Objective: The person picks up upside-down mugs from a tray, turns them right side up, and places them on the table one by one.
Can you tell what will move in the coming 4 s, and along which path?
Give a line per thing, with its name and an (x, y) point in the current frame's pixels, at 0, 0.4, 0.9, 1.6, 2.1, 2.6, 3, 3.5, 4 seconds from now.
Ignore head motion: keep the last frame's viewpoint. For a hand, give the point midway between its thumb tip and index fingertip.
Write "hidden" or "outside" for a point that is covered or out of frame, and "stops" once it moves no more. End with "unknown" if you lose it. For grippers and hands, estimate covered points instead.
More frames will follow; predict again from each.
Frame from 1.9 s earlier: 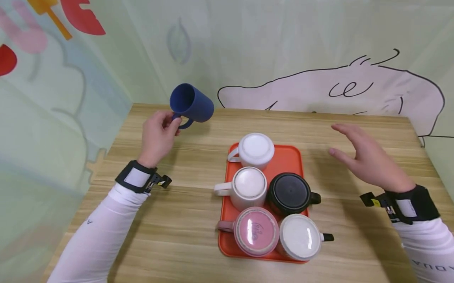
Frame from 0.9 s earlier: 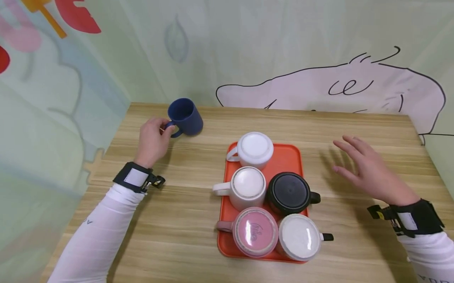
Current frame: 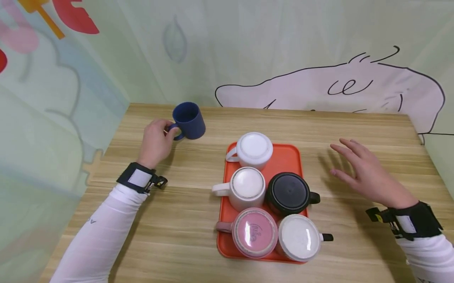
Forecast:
black mug: (288, 193) (288, 193) (288, 193) (288, 193) (288, 193) (288, 193) (288, 192) (295, 184) (300, 160)
left hand: (169, 128) (169, 128) (167, 127) (177, 135) (189, 148) (190, 162) (192, 166) (195, 166) (202, 159)
right hand: (321, 160) (319, 161) (313, 168) (308, 181) (302, 190) (296, 198) (298, 196) (307, 189) (316, 168)

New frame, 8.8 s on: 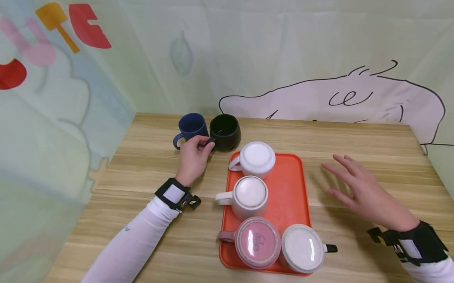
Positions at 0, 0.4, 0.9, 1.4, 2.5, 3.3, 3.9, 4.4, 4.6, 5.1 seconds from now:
white ribbed mug with black handle: (303, 248) (303, 248) (303, 248) (303, 248) (303, 248) (302, 247) (303, 230) (308, 198) (307, 181) (295, 138)
left hand: (204, 142) (205, 141) (204, 141) (201, 141) (197, 162) (192, 178) (191, 177) (196, 171) (202, 168) (223, 159)
right hand: (315, 179) (316, 181) (316, 183) (316, 185) (319, 223) (313, 250) (315, 230) (326, 202) (325, 187) (307, 154)

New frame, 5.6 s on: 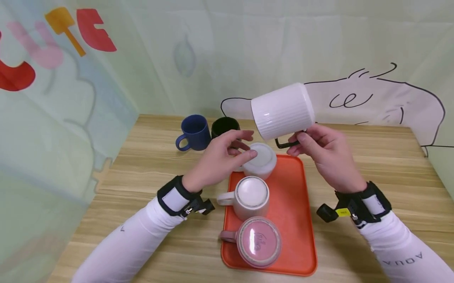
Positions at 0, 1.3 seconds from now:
white ribbed mug with black handle: (283, 112) (269, 106)
left hand: (245, 145) (245, 128)
right hand: (285, 136) (275, 139)

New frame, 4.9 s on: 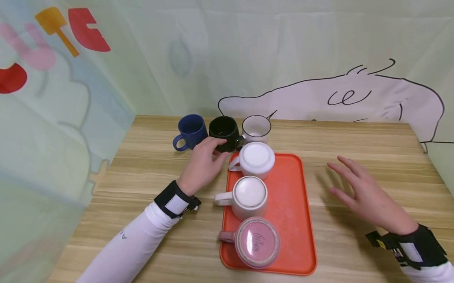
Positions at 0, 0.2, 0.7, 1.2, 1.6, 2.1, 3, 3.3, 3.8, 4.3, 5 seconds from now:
smooth white mug: (257, 160) (257, 160) (257, 160) (257, 160) (257, 160) (258, 160) (267, 138) (273, 129) (278, 118) (283, 120) (289, 123)
left hand: (220, 148) (217, 152) (220, 161) (229, 161) (231, 162) (232, 163) (238, 146) (242, 142) (251, 141) (257, 144) (234, 138)
right hand: (318, 177) (318, 178) (317, 180) (315, 182) (311, 183) (309, 183) (292, 169) (276, 160) (263, 148) (270, 147) (294, 144)

